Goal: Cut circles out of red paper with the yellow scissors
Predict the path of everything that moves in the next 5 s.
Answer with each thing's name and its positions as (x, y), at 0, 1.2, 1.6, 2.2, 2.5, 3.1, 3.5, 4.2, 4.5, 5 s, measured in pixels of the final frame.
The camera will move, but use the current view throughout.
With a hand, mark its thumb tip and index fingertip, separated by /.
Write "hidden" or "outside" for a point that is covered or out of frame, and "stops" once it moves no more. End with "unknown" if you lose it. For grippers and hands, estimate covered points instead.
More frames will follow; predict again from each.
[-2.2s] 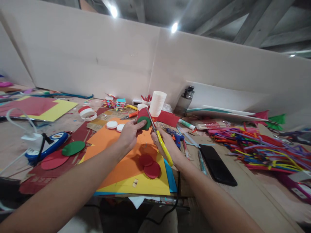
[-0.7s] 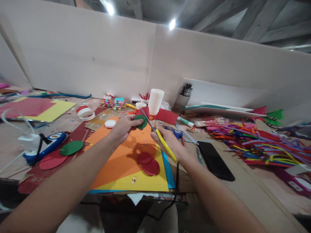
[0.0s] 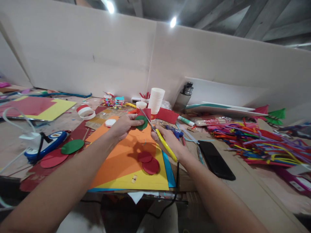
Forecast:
yellow-handled scissors: (159, 135) (159, 136) (158, 136) (157, 137) (157, 137) (172, 125) (158, 134) (169, 128) (167, 128) (160, 132)
small green paper circle: (141, 122) (140, 125) (140, 125) (138, 128) (138, 128) (142, 130) (146, 135) (152, 130) (151, 130) (133, 114)
small red paper piece: (146, 115) (146, 118) (146, 119) (146, 123) (146, 123) (149, 127) (153, 140) (158, 134) (157, 132) (141, 111)
left hand: (145, 122)/(144, 122) (145, 125)/(142, 127) (144, 126)/(142, 126) (142, 129)/(139, 129) (141, 130)/(139, 130) (144, 130)/(141, 130) (149, 141)/(147, 140) (155, 132)/(154, 133) (156, 131)/(152, 131) (138, 113)/(134, 113)
right hand: (150, 133)/(155, 137) (149, 135)/(154, 139) (149, 137)/(154, 140) (148, 139)/(152, 141) (148, 138)/(152, 141) (158, 128)/(162, 119) (151, 140)/(151, 127) (156, 129)/(162, 123) (155, 127)/(161, 123) (152, 132)/(152, 127)

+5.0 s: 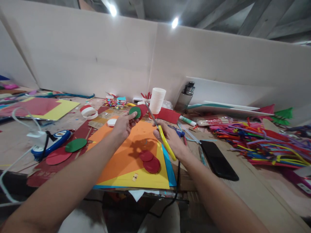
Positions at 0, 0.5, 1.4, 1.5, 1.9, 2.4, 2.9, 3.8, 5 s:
yellow-handled scissors: (161, 131) (159, 133) (160, 131) (160, 131) (161, 130) (161, 132) (161, 133) (151, 143) (153, 143)
small green paper circle: (135, 113) (134, 111) (145, 119) (145, 119) (144, 119) (143, 119) (142, 120) (133, 117) (138, 118)
small red paper piece: (142, 111) (142, 107) (155, 117) (155, 117) (154, 118) (154, 119) (153, 121) hidden hidden
left hand: (139, 112)/(136, 112) (138, 111)/(134, 111) (150, 120)/(147, 119) (150, 120)/(147, 119) (149, 120)/(146, 120) (148, 121)/(145, 119) (146, 121)/(144, 120) (136, 119)/(133, 118) (141, 120)/(137, 119)
right hand: (153, 131)/(153, 127) (150, 135)/(152, 137) (152, 131)/(153, 130) (152, 130)/(153, 129) (152, 131)/(155, 133) (152, 132)/(156, 135) (151, 133)/(156, 136) (154, 137)/(151, 135) (155, 133)/(156, 131)

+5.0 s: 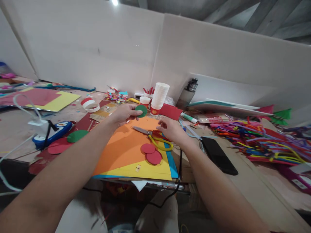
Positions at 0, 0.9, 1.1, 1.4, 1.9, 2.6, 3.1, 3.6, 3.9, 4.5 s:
yellow-handled scissors: (155, 137) (167, 114) (161, 119) (164, 117) (166, 118) (158, 122) stops
small green paper circle: (141, 111) (147, 115) (152, 123) (154, 121) (147, 112) (145, 109) stops
left hand: (144, 113)/(141, 113) (150, 117)/(148, 118) (154, 127)/(150, 126) (156, 124)/(156, 123) (150, 109)/(147, 111) (147, 107)/(142, 108) (146, 107)/(141, 108) (146, 107)/(142, 108) (145, 107)/(141, 108) (147, 108)/(143, 110)
right hand: (157, 127)/(158, 126) (157, 119)/(161, 108) (152, 124)/(158, 112) (155, 119)/(161, 112) (157, 116)/(159, 115) (151, 122)/(151, 119) (150, 123)/(150, 118) (151, 123)/(153, 125) (151, 123)/(155, 125) (152, 123)/(151, 122)

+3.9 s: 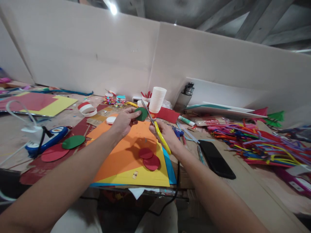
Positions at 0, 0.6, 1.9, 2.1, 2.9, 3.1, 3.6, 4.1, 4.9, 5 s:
yellow-handled scissors: (157, 127) (158, 127) (158, 128) (158, 128) (158, 129) (158, 129) (158, 132) (158, 134) (156, 138) (154, 139)
small green paper circle: (141, 114) (142, 116) (142, 117) (142, 117) (142, 118) (141, 117) (139, 118) (136, 121) (137, 120) (140, 121)
left hand: (143, 112)/(139, 112) (144, 113)/(140, 115) (144, 115)/(140, 117) (145, 114)/(140, 116) (145, 115)/(140, 116) (145, 115)/(140, 116) (142, 117)/(140, 117) (139, 120)/(137, 120) (141, 119)/(138, 120) (144, 121)/(140, 121)
right hand: (148, 128)/(152, 130) (149, 128)/(148, 126) (149, 129)/(150, 129) (149, 129)/(149, 127) (149, 129)/(153, 131) (149, 129)/(154, 133) (148, 131)/(153, 133) (149, 133)/(154, 136) (151, 137)/(156, 136) (156, 139)/(155, 136)

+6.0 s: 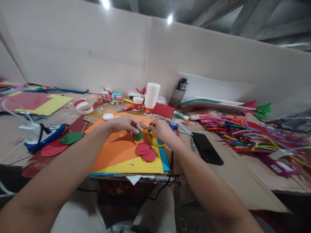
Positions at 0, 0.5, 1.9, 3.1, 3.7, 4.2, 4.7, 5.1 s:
small green paper circle: (138, 135) (130, 108) (130, 108) (140, 112) (143, 114) stops
long red paper strip: (163, 110) (163, 110) (164, 104) (154, 96) (155, 101) (156, 103) (154, 105) (154, 104)
left hand: (140, 134)/(139, 133) (131, 106)/(129, 106) (131, 105)/(130, 105) (140, 111)/(135, 113) (144, 114)/(137, 111) (147, 115)/(145, 113) stops
right hand: (150, 126)/(150, 126) (142, 121)/(143, 121) (173, 104)/(173, 103) (148, 111)/(152, 110) (144, 114)/(145, 113) stops

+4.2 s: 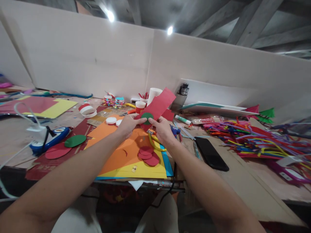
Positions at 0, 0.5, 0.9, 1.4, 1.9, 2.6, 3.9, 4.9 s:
yellow-handled scissors: (155, 138) (155, 138) (155, 138) (151, 136) (159, 124) hidden (157, 128) (158, 126)
small green paper circle: (147, 118) (147, 119) (146, 119) (136, 111) (130, 106) (137, 111) (138, 117) (137, 122)
long red paper strip: (158, 107) (156, 109) (156, 109) (142, 100) (136, 94) (146, 99) (155, 99) (147, 129)
left hand: (150, 119)/(148, 117) (149, 116)/(146, 118) (149, 117)/(146, 118) (137, 108)/(135, 109) (131, 104)/(128, 103) (138, 109)/(135, 109) (140, 114)/(139, 113) (140, 121)/(138, 121)
right hand: (148, 119)/(149, 116) (148, 118)/(148, 116) (146, 118)/(147, 116) (157, 142)/(155, 137) (156, 130)/(152, 120) unknown

